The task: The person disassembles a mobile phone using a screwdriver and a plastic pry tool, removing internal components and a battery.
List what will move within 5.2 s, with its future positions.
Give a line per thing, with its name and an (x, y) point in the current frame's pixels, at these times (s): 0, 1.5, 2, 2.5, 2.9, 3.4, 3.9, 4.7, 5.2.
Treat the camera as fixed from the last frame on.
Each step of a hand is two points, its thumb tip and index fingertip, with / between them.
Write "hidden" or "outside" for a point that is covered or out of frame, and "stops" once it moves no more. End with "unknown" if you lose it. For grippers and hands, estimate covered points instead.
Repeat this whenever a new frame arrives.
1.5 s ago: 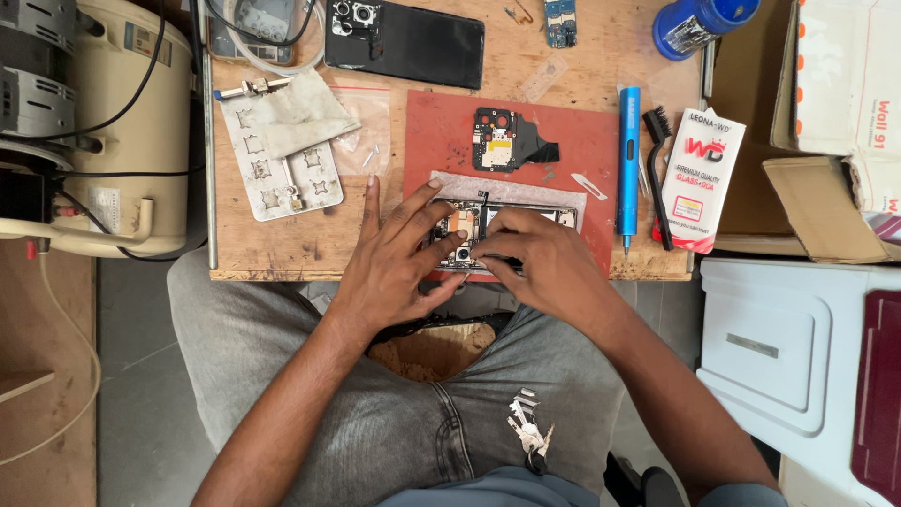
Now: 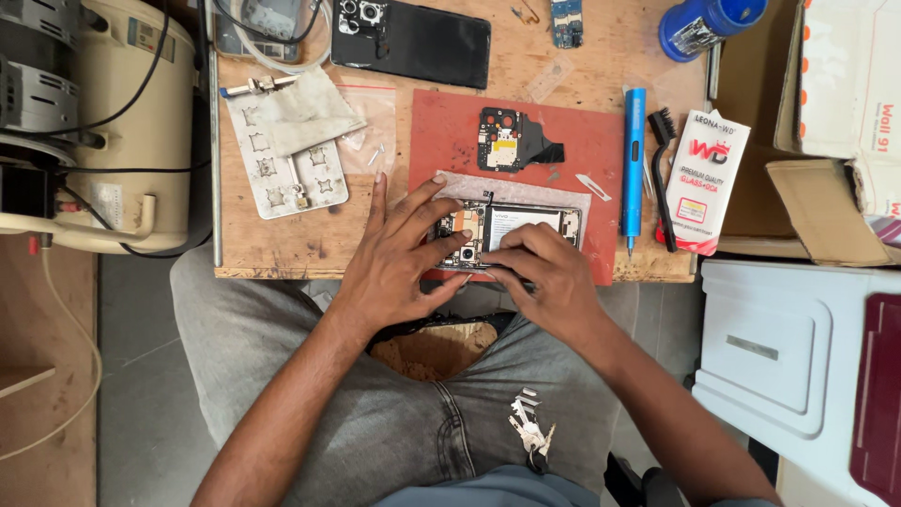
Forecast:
opened phone chassis with battery: (507, 237) (505, 238) (502, 240) (498, 245) (503, 242) (505, 241) (496, 241) (496, 252) (503, 231)
right hand: (492, 274)/(488, 256) (498, 244)/(494, 233) (487, 239)/(488, 229) (480, 232)/(487, 224) (489, 229)/(476, 214) (514, 245)/(487, 232) (497, 254)/(485, 243) (490, 254)/(484, 242) (513, 275)/(489, 250)

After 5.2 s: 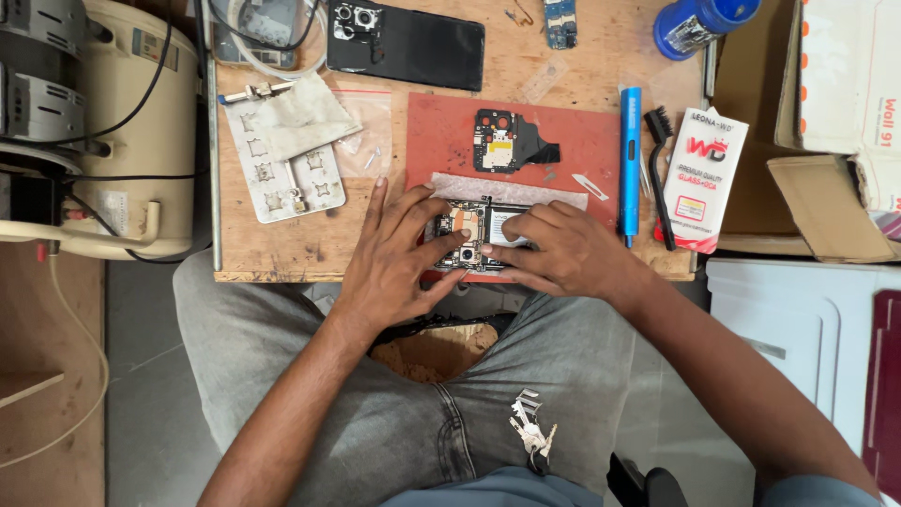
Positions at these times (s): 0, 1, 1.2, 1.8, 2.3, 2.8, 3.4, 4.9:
opened phone chassis with battery: (501, 234) (510, 242) (508, 239) (496, 247) (486, 250) (481, 256) (496, 242) (496, 250)
left hand: (460, 276)/(461, 238) (468, 283)/(451, 205) (467, 285)/(448, 195) (457, 284)/(440, 185) (456, 284)/(434, 184) (458, 284)/(418, 163) (457, 284)/(421, 166) (457, 282)/(424, 169)
right hand: (512, 277)/(488, 252) (532, 282)/(538, 212) (534, 281)/(538, 211) (471, 220)/(467, 210) (455, 223)/(457, 204) (462, 212)/(460, 203) (486, 205)/(480, 195) (479, 219)/(485, 215)

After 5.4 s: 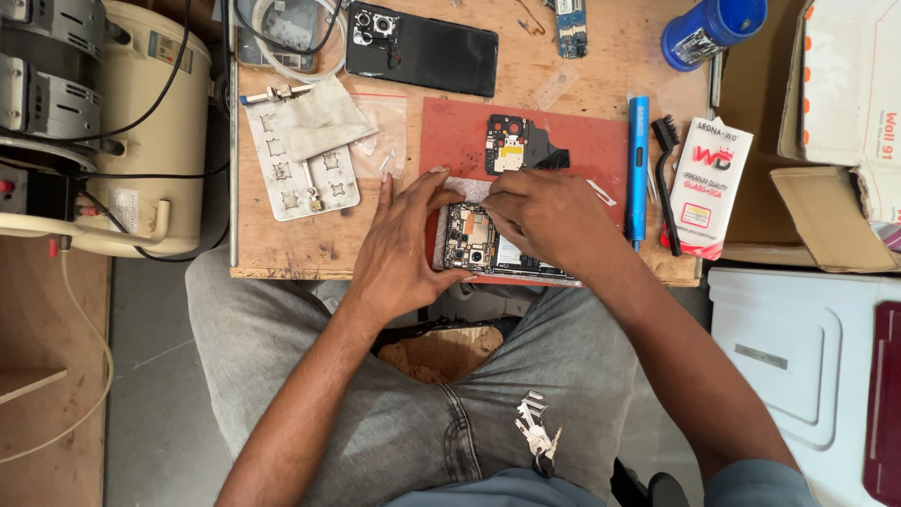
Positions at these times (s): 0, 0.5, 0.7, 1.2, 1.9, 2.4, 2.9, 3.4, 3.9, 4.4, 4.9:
thin silver pry blade: (601, 193) (601, 193) (595, 190) (597, 191) (519, 190) (488, 198) (482, 204) (475, 207) (481, 197) stops
left hand: (469, 280)/(439, 168) (466, 281)/(447, 179) (469, 281)/(452, 186) (471, 282)/(454, 187) (472, 284)/(459, 199) (470, 283)/(458, 202) (469, 285)/(456, 202) (471, 285)/(456, 200) (470, 283)/(457, 201) (469, 285)/(466, 202) (475, 284)/(469, 198)
right hand: (493, 219)/(489, 209) (583, 178)/(574, 160) (603, 192)/(602, 180) (597, 196)/(604, 188) (510, 201)/(512, 184) (489, 198)/(490, 185) (484, 203)/(486, 192) (485, 212)/(486, 202) (489, 195)/(486, 188) stops

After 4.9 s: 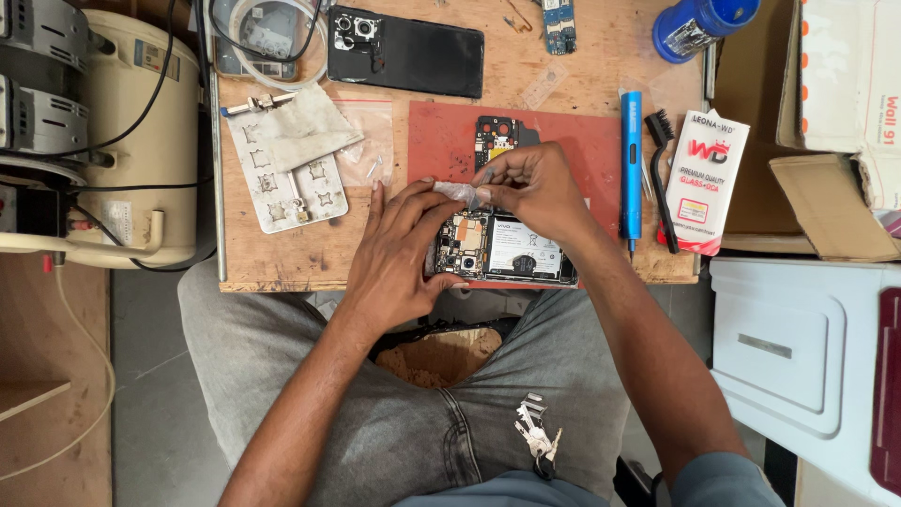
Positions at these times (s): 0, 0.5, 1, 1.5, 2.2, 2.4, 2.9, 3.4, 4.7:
opened phone chassis with battery: (505, 245) (504, 243) (511, 247) (518, 248) (519, 247) (517, 248) (515, 247) (514, 246) (536, 242)
phone motherboard with camera and copper foil: (463, 242) (463, 242) (470, 247) (463, 246) (469, 235) (473, 209) (468, 190) hidden (595, 148)
thin silver pry blade: (476, 197) (536, 185) (523, 230) (517, 232) (520, 231) (520, 231) (520, 229) (519, 230) hidden
left hand: (468, 288)/(459, 200) (447, 275)/(460, 208) (467, 223)/(463, 212) (459, 214)/(450, 212) (472, 225)/(449, 188) (468, 211)/(448, 170) (481, 190)/(474, 157) (478, 199)/(482, 179) (463, 279)/(454, 180)
right hand: (481, 191)/(478, 184) (537, 202)/(535, 173) (503, 239)/(504, 226) (496, 244)/(500, 228) (501, 239)/(502, 228) (501, 238)/(502, 229) (502, 236)/(503, 228) (503, 237)/(503, 227) (616, 135)/(618, 143)

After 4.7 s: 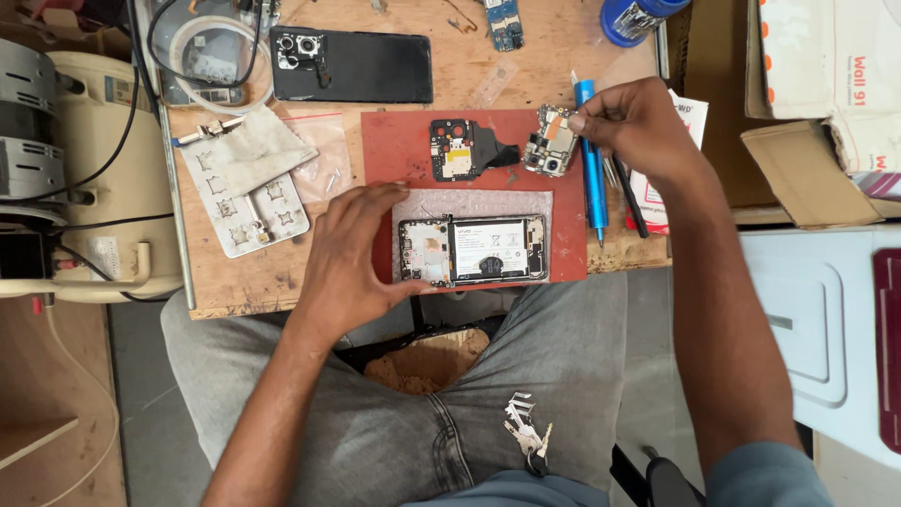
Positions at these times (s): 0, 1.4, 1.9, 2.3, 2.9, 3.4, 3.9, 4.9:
opened phone chassis with battery: (473, 251) (470, 252) (470, 252) (470, 252) (470, 252) (470, 252) (470, 252) (463, 274)
phone motherboard with camera and copper foil: (552, 141) (589, 131) (485, 74) (430, 75) (421, 92) stops
black phone back cover: (352, 65) (374, 19) (426, 63) (425, 71) (414, 68) (415, 77) (416, 96) (416, 96)
thin silver pry blade: hidden hidden hidden hidden hidden hidden (578, 228) (566, 210)
left hand: (426, 289)/(401, 192) (335, 86)/outside (390, 108)/(376, 13) (401, 114)/(376, 20) (384, 117)/(358, 23) (388, 124)/(372, 26) (414, 312)/(397, 201) (421, 314)/(405, 229)
right hand: (574, 125)/(578, 132) (624, 116)/(618, 120) (517, 55)/(520, 68) (450, 47)/(460, 44) (514, 57)/(520, 51) (569, 120)/(566, 122) (573, 243)/(578, 192) (455, 316)/(458, 298)

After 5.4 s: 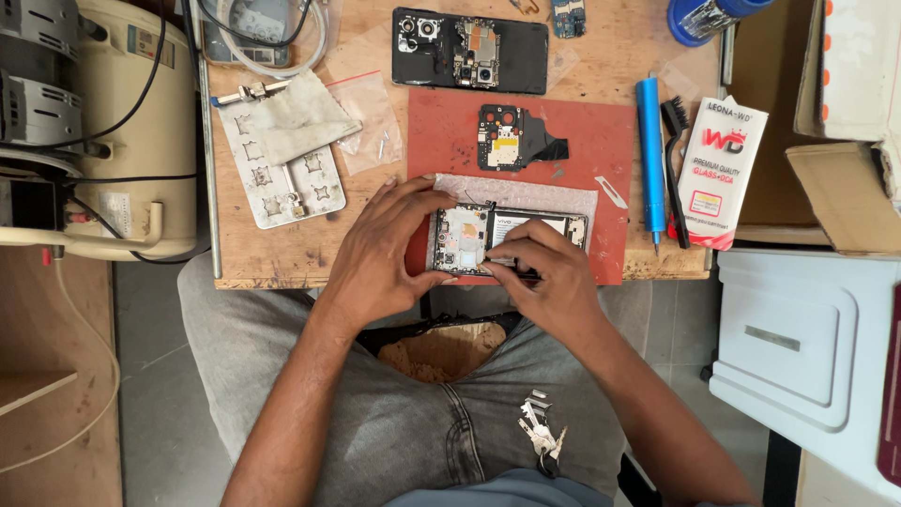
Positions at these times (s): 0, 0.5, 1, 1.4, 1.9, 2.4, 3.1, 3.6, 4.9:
thin silver pry blade: (611, 192) (611, 192) (604, 194) (600, 206) (595, 221) (590, 238) (572, 266) hidden hidden
right hand: (488, 269)/(493, 256) (633, 234)/(635, 219) (613, 202)/(624, 194) (630, 210)/(624, 193) (560, 272)/(538, 264) (586, 249)/(582, 226) (571, 262)/(561, 250) (541, 276)/(534, 257) (498, 275)/(497, 264)

